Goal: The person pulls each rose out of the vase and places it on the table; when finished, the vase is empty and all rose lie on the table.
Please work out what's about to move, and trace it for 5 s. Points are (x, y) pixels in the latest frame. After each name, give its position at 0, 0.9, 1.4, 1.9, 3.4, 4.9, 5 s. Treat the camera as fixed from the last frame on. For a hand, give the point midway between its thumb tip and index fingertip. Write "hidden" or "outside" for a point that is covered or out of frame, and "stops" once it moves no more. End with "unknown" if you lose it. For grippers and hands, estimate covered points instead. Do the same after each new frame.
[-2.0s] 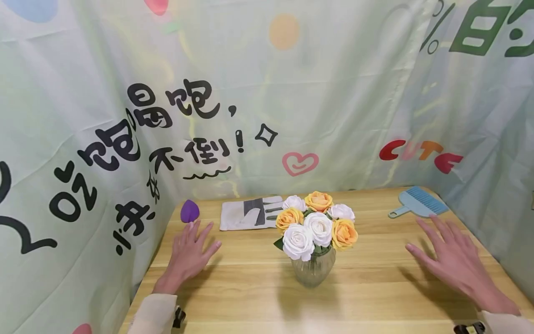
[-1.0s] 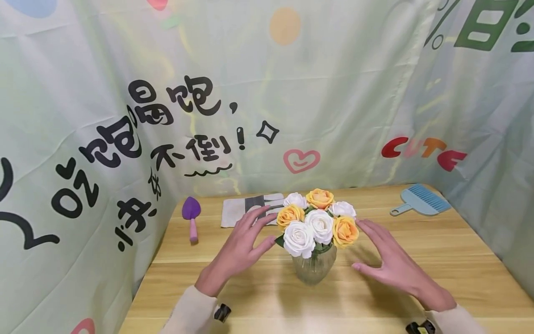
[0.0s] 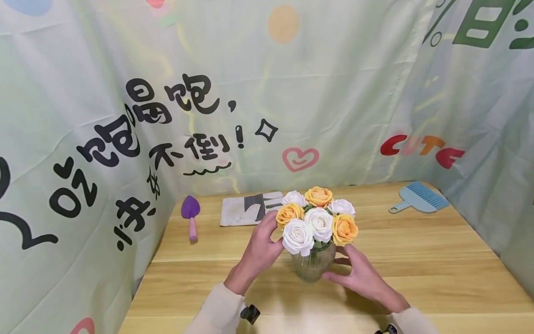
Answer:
orange rose: (289, 214) (270, 196) (263, 188) (256, 181) (155, 175) (209, 232) (210, 233)
left hand: (297, 225) (284, 211) (284, 207) (283, 202) (178, 195) (216, 252) (217, 253)
right hand: (331, 263) (330, 256) stops

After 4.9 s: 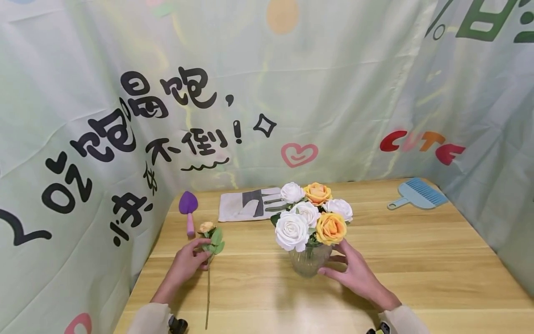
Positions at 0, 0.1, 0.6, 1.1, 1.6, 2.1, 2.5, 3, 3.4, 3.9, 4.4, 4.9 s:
white rose: (292, 231) (292, 231) (292, 231) (292, 231) (292, 231) (302, 236) (309, 238) (318, 229) (275, 209) (272, 185) (248, 162) (189, 143)
left hand: (214, 249) (214, 249) (209, 245) (233, 220) (282, 225) (296, 243) (299, 249) (303, 250) (293, 225) (289, 219) (275, 199) (231, 180)

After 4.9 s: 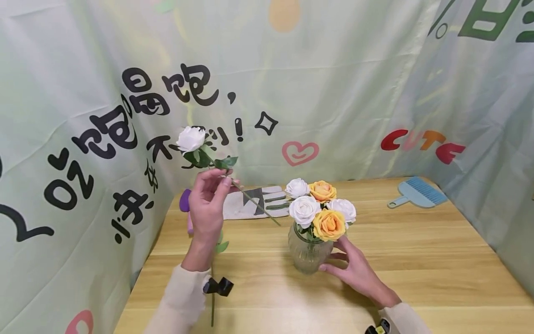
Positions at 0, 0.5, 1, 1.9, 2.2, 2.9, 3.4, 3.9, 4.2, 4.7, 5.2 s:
white rose: (191, 140) (231, 182) (240, 215) (241, 227) (241, 226) (241, 227) stops
left hand: (233, 177) (243, 218) (248, 245) (251, 252) (251, 252) (250, 255) (246, 257) (249, 257) (250, 262) (246, 255) (271, 230)

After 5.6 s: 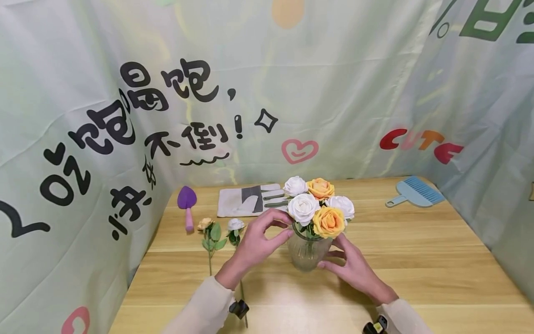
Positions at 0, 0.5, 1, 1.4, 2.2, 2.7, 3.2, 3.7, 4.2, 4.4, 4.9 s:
white rose: (303, 208) (308, 208) (299, 203) (295, 201) (285, 188) (278, 184) (260, 174) (238, 165) (197, 153) (196, 157) (252, 204)
left hand: (296, 229) (310, 231) (307, 220) (304, 210) (297, 206) (294, 203) (285, 195) (267, 185) (230, 173) (225, 179) (261, 225)

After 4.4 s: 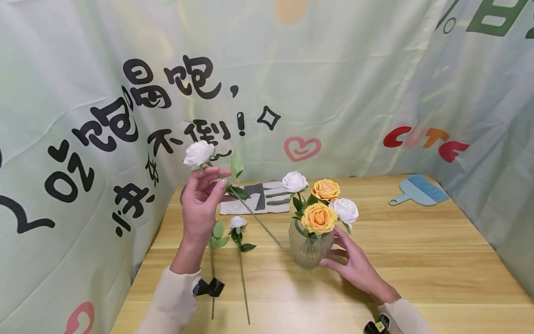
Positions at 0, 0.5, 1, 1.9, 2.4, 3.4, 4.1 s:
white rose: (199, 155) (255, 201) (269, 219) (268, 222) stops
left hand: (227, 177) (264, 223) (278, 239) (276, 241) (269, 234) (304, 232) (301, 236)

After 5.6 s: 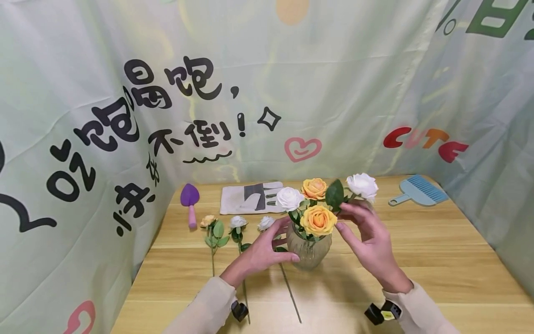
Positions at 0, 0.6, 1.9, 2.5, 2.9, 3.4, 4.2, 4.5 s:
white rose: (362, 186) (407, 156) (373, 175) (342, 210) (340, 216) stops
right hand: (342, 215) (373, 187) (373, 202) (348, 232) (345, 237) (345, 239) (354, 213) (350, 219)

